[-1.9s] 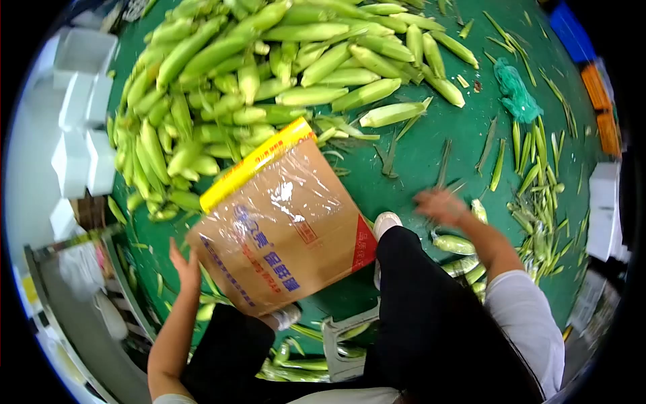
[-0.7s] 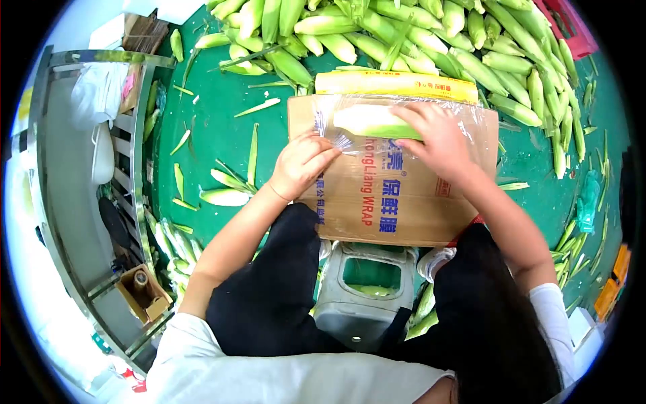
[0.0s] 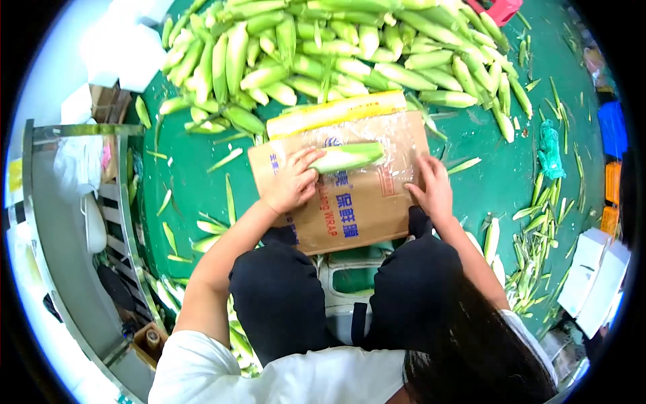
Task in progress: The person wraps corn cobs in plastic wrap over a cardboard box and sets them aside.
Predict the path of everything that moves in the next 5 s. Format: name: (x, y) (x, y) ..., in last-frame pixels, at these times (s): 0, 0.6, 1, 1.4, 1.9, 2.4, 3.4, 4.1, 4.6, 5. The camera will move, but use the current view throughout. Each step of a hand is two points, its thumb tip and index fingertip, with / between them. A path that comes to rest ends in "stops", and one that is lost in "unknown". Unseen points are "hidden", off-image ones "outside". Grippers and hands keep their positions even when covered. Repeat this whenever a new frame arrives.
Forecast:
green corn cob: (343, 158) (342, 159) (335, 182) (357, 168) (338, 184) (382, 288) hidden hidden hidden hidden
green corn cob: (447, 98) (447, 98) (447, 98) (447, 98) (447, 98) (447, 98) (449, 104) (347, 153) (325, 160) (325, 151)
left hand: (312, 183)/(310, 178) (317, 177)/(315, 176) (322, 180)/(314, 158) (336, 185)/(329, 166) (377, 138)/(390, 122) (380, 175)/(398, 166) (387, 217)/(408, 206) (319, 171)/(322, 140) (299, 181)/(281, 160) (295, 175)/(293, 164)
right hand: (410, 183)/(420, 156) (338, 160)/(338, 147) (324, 183)/(341, 174) (338, 202)/(323, 177) (344, 200)/(339, 174) (412, 302)/(378, 286) (450, 106)/(451, 97) (422, 172)/(429, 168) (348, 174)/(334, 149) (342, 163)/(331, 136)

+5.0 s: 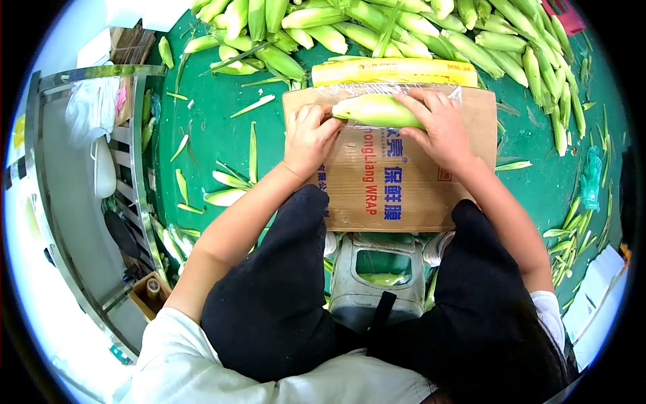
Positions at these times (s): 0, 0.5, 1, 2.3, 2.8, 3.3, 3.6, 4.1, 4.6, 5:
green corn cob: (382, 111) (388, 159) (401, 102) hidden hidden hidden hidden hidden hidden hidden
green corn cob: (472, 54) (472, 54) (472, 54) (472, 54) (512, 78) (444, 108) (431, 106) (390, 85) (413, 113) (383, 110)
left hand: (339, 133)/(339, 120) (365, 144)/(367, 137) (422, 28)/(423, 22) (429, 183)/(458, 165) (455, 184)/(478, 156) (446, 109)/(448, 110) (433, 94)/(431, 95) (391, 82)/(379, 48) (409, 130)/(418, 99) (339, 159)/(332, 141)
right hand: (403, 131)/(396, 94) (414, 152)/(408, 132) (392, 116)/(394, 88) (515, 123)/(522, 109) (506, 101)/(519, 101) (458, 150)/(461, 136) (444, 163)/(448, 167) (508, 151)/(505, 136) (468, 118)/(468, 112) (396, 133)/(398, 93)

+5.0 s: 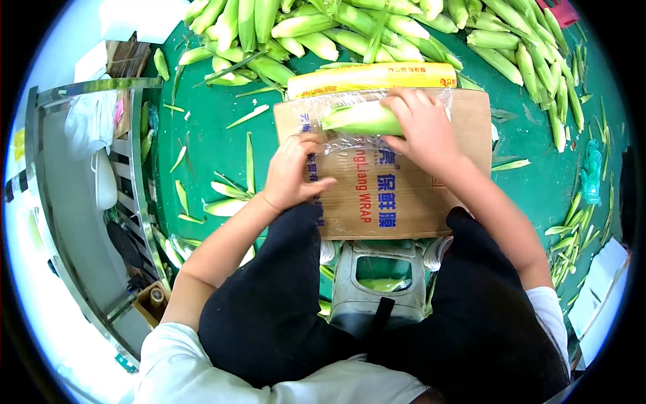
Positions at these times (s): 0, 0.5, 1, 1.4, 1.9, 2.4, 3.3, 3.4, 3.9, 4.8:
cardboard box: (382, 167) (382, 167) (382, 167) (382, 167) (382, 167) (404, 150) (474, 170) (474, 170) (433, 155) (386, 164)
yellow plastic wrap roll: (371, 79) (371, 79) (371, 79) (371, 79) (371, 79) (400, 77) (442, 91) (442, 91) (416, 76) (381, 77)
green corn cob: (371, 118) (381, 174) (376, 102) (378, 142) (405, 287) (582, 211) (511, 225) (507, 280) hidden hidden
green corn cob: (556, 128) (556, 128) (556, 128) (556, 128) (556, 128) (556, 128) (556, 128) (556, 128) (556, 128) (366, 93)
left hand: (330, 169)/(322, 151) (330, 168)/(329, 159) (342, 53)/(342, 28) (435, 67)/(444, 54) (430, 162)/(457, 151) (433, 249)/(459, 248) (474, 196)/(492, 187) (459, 191)/(474, 187) (416, 210)/(431, 208) (359, 130)/(354, 80)
right hand: (387, 140)/(386, 100) (399, 192)/(393, 160) (385, 115)/(392, 87) (397, 155)/(382, 120) (408, 306)/(402, 297) (590, 219)/(557, 197) (502, 252)/(519, 221) (494, 293)/(511, 276) (548, 146)/(566, 138) (458, 151)/(467, 137)

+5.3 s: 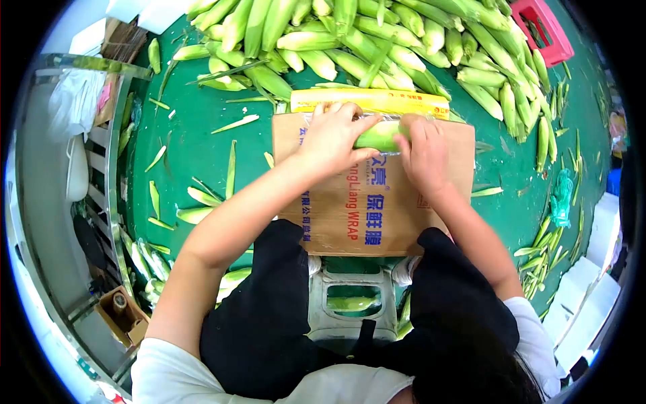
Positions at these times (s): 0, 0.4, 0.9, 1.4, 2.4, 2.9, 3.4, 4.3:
green corn cob: (376, 135) (366, 131) (374, 161) (363, 148) hidden hidden hidden hidden
green corn cob: (481, 77) (481, 77) (481, 77) (481, 77) (481, 77) (484, 81) (446, 144) (376, 129)
left hand: (371, 150)/(372, 116) (325, 161)/(322, 155) (362, 144)/(353, 118) (429, 114)/(443, 106) (406, 201)/(430, 180) (406, 204)/(432, 178) (416, 178)/(446, 157) (329, 174)/(324, 146)
right hand: (392, 139)/(401, 118) (386, 157)/(383, 122) (390, 141)/(388, 120) (381, 167)/(377, 133) (461, 328)/(468, 317) (470, 83)/(464, 71) (467, 158)/(474, 135) (399, 151)/(395, 114)

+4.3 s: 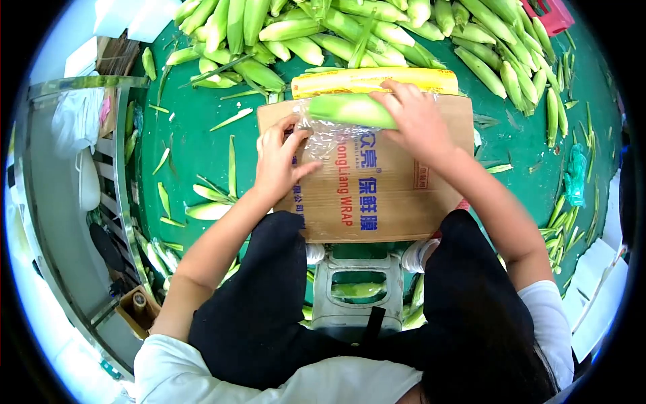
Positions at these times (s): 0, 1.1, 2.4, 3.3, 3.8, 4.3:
green corn cob: (358, 110) (373, 113) hidden hidden hidden hidden
green corn cob: (479, 53) (479, 53) (494, 58) (386, 131) (357, 127) (363, 146)
left hand: (316, 160)/(307, 133) (386, 34)/(388, 27) (402, 189)/(433, 176) (357, 145)/(371, 109) (329, 157)/(313, 130) (300, 148)/(300, 141)
right hand: (387, 131)/(375, 92) (357, 129)/(352, 99) (500, 75)/(511, 65) (483, 152)/(485, 155) (380, 146)/(374, 112) (393, 162)/(380, 130)

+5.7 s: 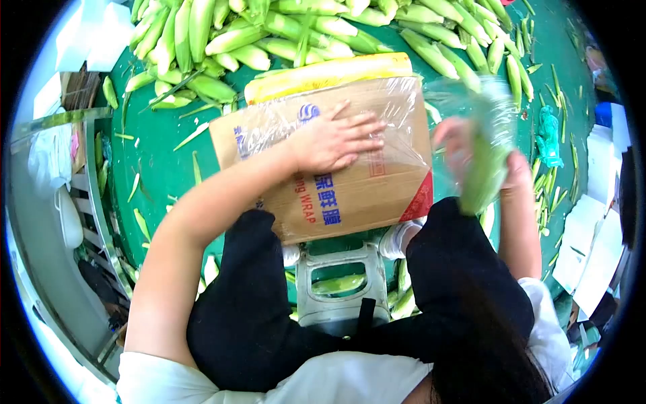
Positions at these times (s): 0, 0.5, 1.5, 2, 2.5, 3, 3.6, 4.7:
green corn cob: (487, 151) (465, 231) hidden hidden hidden hidden hidden hidden
green corn cob: (429, 54) (429, 54) (356, 106) (341, 127) (317, 114) (348, 163) (319, 114) (322, 124)
left hand: (355, 158)/(381, 141) (357, 176)/(386, 157) (308, 120)/(324, 75) (325, 143)/(325, 109) (265, 146)/(257, 137) (313, 130)/(310, 113) (301, 71)/(307, 68) (308, 67)/(314, 61)
right hand: (507, 169)/(435, 142) (468, 240)/(471, 225) (419, 163)/(430, 125) (354, 121)/(354, 112) (335, 134)/(325, 101) (343, 147)/(341, 134) (324, 136)/(317, 103) (322, 141)/(307, 113)

